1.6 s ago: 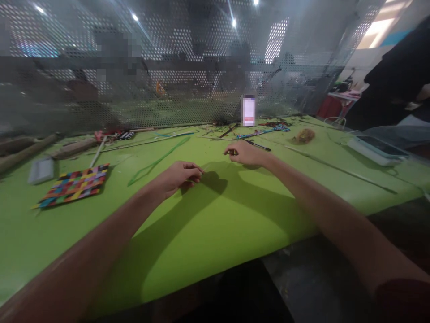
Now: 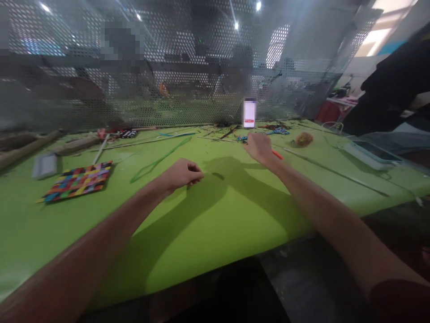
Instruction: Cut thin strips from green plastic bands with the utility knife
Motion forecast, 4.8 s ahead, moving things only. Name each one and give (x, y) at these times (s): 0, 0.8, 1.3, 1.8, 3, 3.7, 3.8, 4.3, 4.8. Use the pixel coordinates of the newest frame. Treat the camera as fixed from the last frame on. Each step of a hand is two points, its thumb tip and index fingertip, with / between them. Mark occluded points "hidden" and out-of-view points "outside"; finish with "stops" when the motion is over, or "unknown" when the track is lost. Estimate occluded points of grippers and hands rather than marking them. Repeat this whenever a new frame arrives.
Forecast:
orange and black utility knife: (274, 153) hidden hidden hidden hidden hidden hidden hidden (238, 158)
thin pale green strip: (214, 164) hidden hidden hidden (201, 142) (201, 139) (203, 141) (192, 141) (217, 156)
left hand: (202, 178)/(202, 179) (200, 179)/(199, 180) (199, 181)/(199, 182) (202, 180)/(202, 179) (167, 159)/(168, 161) (176, 147)/(177, 149) (181, 149)/(182, 150) (163, 138)/(159, 139) (218, 158)/(216, 166)

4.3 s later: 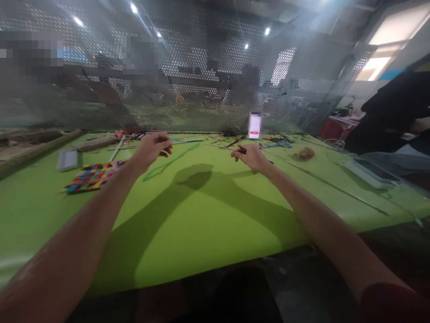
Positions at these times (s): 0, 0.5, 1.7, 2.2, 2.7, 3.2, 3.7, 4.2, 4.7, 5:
orange and black utility knife: hidden (244, 166) (232, 169) (231, 169) (228, 171) (227, 173) (226, 175) (237, 163) (230, 170) (235, 171)
thin pale green strip: (202, 147) (224, 163) (197, 146) (204, 141) (210, 169) (210, 172) (209, 174) (200, 160) (197, 164) (190, 166)
left hand: (176, 143)/(172, 144) (226, 165)/(223, 172) (236, 188)/(227, 188) (232, 188)/(232, 188) (228, 191)/(227, 193) (229, 193)/(226, 195) (227, 194)/(225, 196) (225, 174)/(221, 176) (226, 166)/(223, 167) (225, 171)/(222, 169)
right hand: (232, 152)/(234, 158) (223, 150)/(227, 161) (214, 173)/(218, 174) (212, 173)/(219, 174) (213, 176)/(219, 177) (211, 179)/(217, 180) (211, 181)/(217, 181) (219, 166)/(229, 169) (221, 168)/(226, 175) (223, 171)/(228, 176)

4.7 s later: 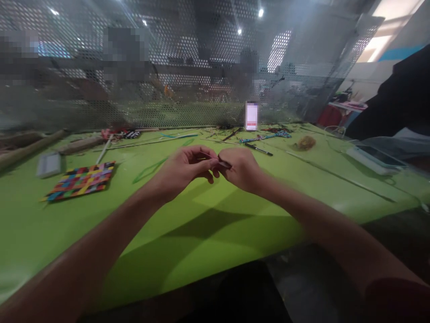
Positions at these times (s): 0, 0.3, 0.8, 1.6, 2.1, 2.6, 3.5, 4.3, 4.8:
orange and black utility knife: (227, 165) (233, 166) (237, 164) (235, 167) (235, 168) (234, 169) (232, 170) (224, 170) (224, 169)
left hand: (221, 162)/(218, 164) (220, 168)/(217, 166) (221, 167)/(218, 165) (222, 169)/(219, 169) (225, 171)/(220, 171) (224, 170)/(219, 171) (225, 173)/(220, 173) (222, 171)/(220, 171) (219, 167)/(220, 168)
right hand: (217, 164)/(223, 172) (219, 167)/(224, 172) (219, 166)/(225, 172) (217, 170)/(223, 174) (217, 170)/(223, 173) (217, 171)/(221, 174) (217, 173)/(217, 175) (217, 173)/(214, 174) (218, 169)/(223, 176)

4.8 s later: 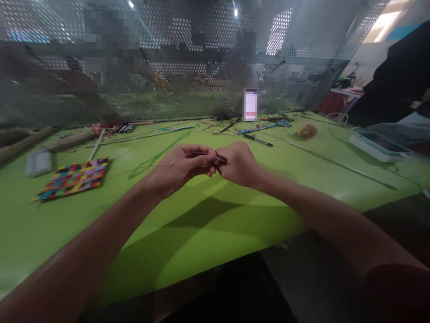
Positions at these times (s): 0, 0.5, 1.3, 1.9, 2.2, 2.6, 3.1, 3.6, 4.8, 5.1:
orange and black utility knife: (223, 161) (233, 150) (231, 152) (228, 153) (226, 154) (225, 154) (225, 154) (230, 146) (252, 152) (245, 153)
thin pale green strip: (181, 158) (169, 158) (163, 159) (166, 159) (168, 157) (105, 200) (183, 106) (221, 103) (186, 110) (186, 113)
left hand: (217, 159)/(218, 160) (213, 151)/(214, 156) (213, 154)/(213, 159) (214, 154)/(213, 158) (213, 152)/(214, 157) (213, 150)/(213, 156) (213, 156)/(211, 160) (223, 176)/(221, 176) (214, 162)/(211, 163) (216, 162)/(214, 166)
right hand: (217, 161)/(221, 168) (217, 151)/(211, 154) (217, 153)/(211, 154) (216, 154)/(212, 154) (214, 154)/(214, 153) (214, 153)/(215, 153) (217, 154)/(217, 156) (224, 144)/(222, 147) (236, 164)/(236, 163) (221, 166)/(246, 158)

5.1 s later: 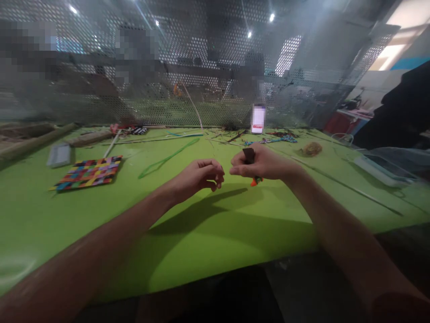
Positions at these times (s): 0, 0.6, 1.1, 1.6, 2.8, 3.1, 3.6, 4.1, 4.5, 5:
orange and black utility knife: (252, 165) (231, 168) (238, 165) (238, 165) (236, 165) (237, 165) (235, 166) (229, 166) (233, 161) (234, 163)
thin pale green strip: (201, 124) (205, 122) (203, 139) (193, 133) (194, 133) (194, 133) (195, 133) (197, 123) (200, 128) (200, 126)
right hand: (229, 175)/(252, 170) (229, 165)/(229, 172) (227, 165)/(226, 171) (225, 163)/(224, 168) (225, 161)/(223, 167) (225, 163)/(223, 168) (224, 165)/(223, 171) (224, 169)/(225, 171) (220, 163)/(220, 165) (222, 164)/(222, 166)

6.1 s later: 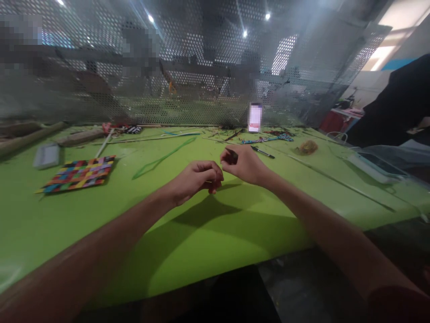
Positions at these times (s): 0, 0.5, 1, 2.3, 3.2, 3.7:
orange and black utility knife: (232, 157) (233, 158) (231, 162) (228, 160) (226, 164) (225, 164)
thin pale green strip: (210, 154) (210, 155) (214, 162) (214, 162) (215, 162) (215, 166)
left hand: (221, 177)/(219, 179) (219, 171)/(216, 172) (220, 165)/(218, 173) (220, 164)/(214, 166) (226, 165)/(216, 170) (227, 171)/(217, 174)

